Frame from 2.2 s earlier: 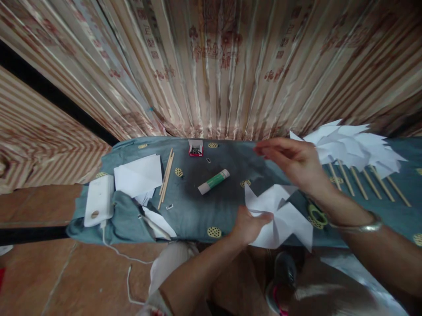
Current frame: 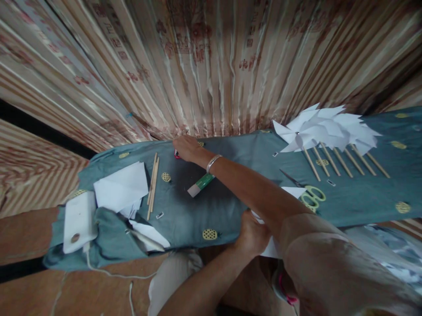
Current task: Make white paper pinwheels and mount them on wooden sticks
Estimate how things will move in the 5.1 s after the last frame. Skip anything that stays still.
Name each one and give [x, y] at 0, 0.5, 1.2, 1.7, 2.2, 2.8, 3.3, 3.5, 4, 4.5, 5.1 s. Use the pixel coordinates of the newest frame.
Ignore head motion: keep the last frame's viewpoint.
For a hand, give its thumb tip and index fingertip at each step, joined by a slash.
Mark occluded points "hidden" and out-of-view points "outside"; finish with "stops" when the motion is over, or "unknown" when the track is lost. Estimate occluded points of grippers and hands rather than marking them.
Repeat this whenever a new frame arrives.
white paper pinwheel: [277, 219] [268, 215] [263, 200] [273, 204] [268, 207] stops
metal thumbtack: hidden [194, 152] [283, 203] [277, 206] [276, 209] [278, 210] [277, 210] [277, 210] [276, 210] [277, 209] [272, 207]
left hand: [284, 204]/[281, 209] [273, 212]/[263, 204] [266, 202]/[257, 196] [280, 206]/[268, 197] [280, 209]/[268, 203] [282, 210]/[269, 204] [280, 211]/[269, 204] [279, 210]/[269, 204] [279, 211]/[268, 204] [283, 214]/[271, 207] [277, 211]/[265, 200]
right hand: [179, 149]/[177, 151] [197, 156]/[192, 157] [289, 206]/[286, 204] [283, 210]/[280, 210] [280, 212]/[281, 212] [282, 212]/[281, 211] [281, 212]/[280, 211] [282, 212]/[281, 211] [281, 211]/[278, 211] [280, 210]/[276, 211] [286, 204]/[281, 190]

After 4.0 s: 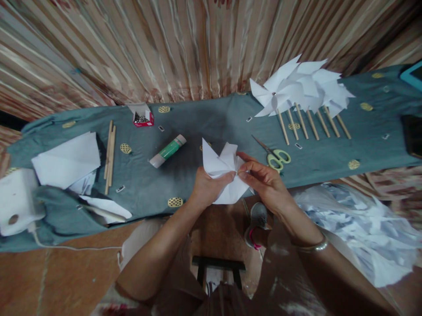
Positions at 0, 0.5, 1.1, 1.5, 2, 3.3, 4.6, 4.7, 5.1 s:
right hand: [239, 173]/[238, 175] [238, 172]/[237, 174] [245, 166]/[245, 154] [239, 181]/[236, 174] [238, 177]/[236, 170] [238, 176]/[236, 168] [238, 174]/[234, 169] [241, 173]/[236, 173] [238, 179]/[236, 174]

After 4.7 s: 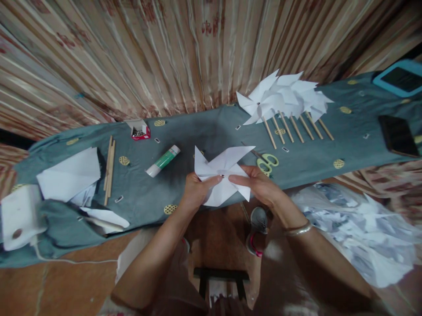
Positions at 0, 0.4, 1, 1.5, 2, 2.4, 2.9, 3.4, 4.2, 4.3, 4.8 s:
white paper pinwheel: [223, 176] [225, 179] [221, 181] [217, 185] [214, 188] [210, 185] [194, 175] [197, 167] [211, 173] [211, 173] [206, 173]
metal thumbtack: [223, 176] [225, 179] [221, 181] [217, 185] [214, 189] [210, 186] [194, 175] [198, 168] [212, 173] [211, 173] [207, 173]
wooden stick: [111, 169] [111, 169] [111, 169] [111, 169] [111, 169] [111, 169] [111, 169] [111, 169] [111, 169] [111, 169] [127, 165]
left hand: [226, 178]/[219, 175] [229, 182]/[221, 179] [225, 185]/[219, 179] [223, 193]/[218, 184] [219, 197]/[216, 188] [213, 192]/[210, 185] [196, 184]/[195, 175] [162, 169]/[175, 171] [133, 171]/[126, 160] [132, 170]/[125, 160] [126, 171]/[123, 162]
right hand: [228, 178]/[226, 179] [227, 184]/[226, 180] [222, 183]/[221, 181] [218, 187]/[220, 185] [212, 193]/[215, 189] [208, 189]/[213, 186] [192, 178]/[201, 176] [195, 171]/[201, 166] [211, 176]/[215, 173] [211, 176]/[216, 174] [205, 176]/[210, 174]

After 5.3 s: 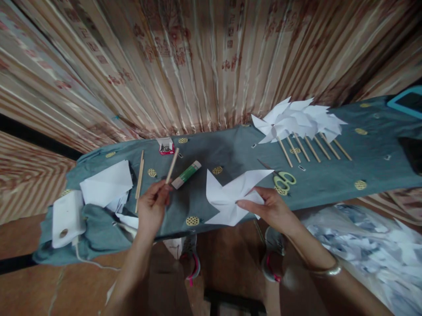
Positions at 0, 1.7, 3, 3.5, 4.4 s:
wooden stick: [169, 174] [231, 214] [231, 222] [231, 223] [227, 228]
left hand: [170, 185]/[172, 181] [231, 217]/[232, 233] [228, 224]/[226, 237] [228, 225]/[228, 235] [231, 222]/[232, 234]
right hand: [238, 203]/[237, 203] [245, 209]/[237, 204] [246, 199]/[236, 194] [242, 203]/[238, 199] [238, 197]/[234, 196]

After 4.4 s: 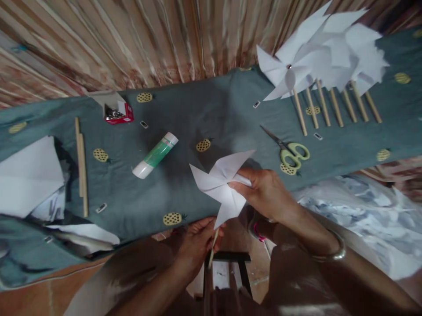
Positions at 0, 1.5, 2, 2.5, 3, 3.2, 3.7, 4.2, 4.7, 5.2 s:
white paper pinwheel: [226, 183] [224, 183] [223, 182] [228, 180] [233, 142] [220, 110] [233, 88] [255, 93] [264, 96] [253, 86]
metal thumbtack: [228, 183] hidden hidden hidden [233, 142] [220, 110] [233, 88] [255, 93] [266, 95] [252, 86]
wooden stick: [218, 230] [223, 240] [226, 239] [226, 239] [229, 208] [227, 186] [237, 163] [245, 168] [248, 166] [241, 157]
left hand: [223, 221]/[224, 230] [230, 224]/[230, 230] [231, 223]/[231, 230] [236, 225]/[234, 229] [244, 203]/[238, 197] [239, 179]/[233, 173] [245, 164]/[237, 156] [257, 173]/[245, 164] [260, 176]/[248, 166] [251, 168]/[240, 158]
right hand: [231, 184]/[226, 181] [225, 187]/[223, 180] [226, 187]/[225, 180] [224, 184]/[227, 176] [285, 129]/[255, 147] [263, 157]/[238, 168] [231, 188]/[233, 186] [318, 120]/[307, 121] [319, 110]/[311, 112] [288, 138]/[281, 139]

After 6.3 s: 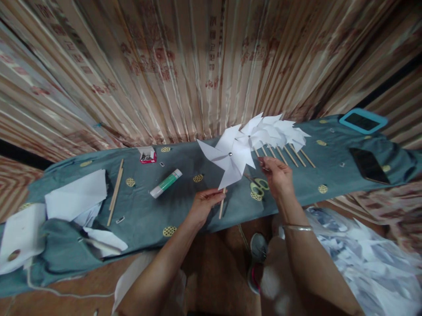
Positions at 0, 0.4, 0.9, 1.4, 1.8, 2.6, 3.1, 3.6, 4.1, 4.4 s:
wooden stick: [224, 192] [225, 193] [221, 186] [222, 185] [221, 184] [222, 190] [226, 193] [224, 191] [221, 187] [221, 185]
right hand: [262, 157]/[262, 163] [258, 161]/[260, 162] [252, 167]/[253, 168] [248, 169]/[249, 171] [240, 175]/[240, 178] [228, 182]/[228, 187] [269, 158]/[268, 157] [257, 165]/[259, 167] [245, 172]/[247, 174] [239, 177]/[241, 180]

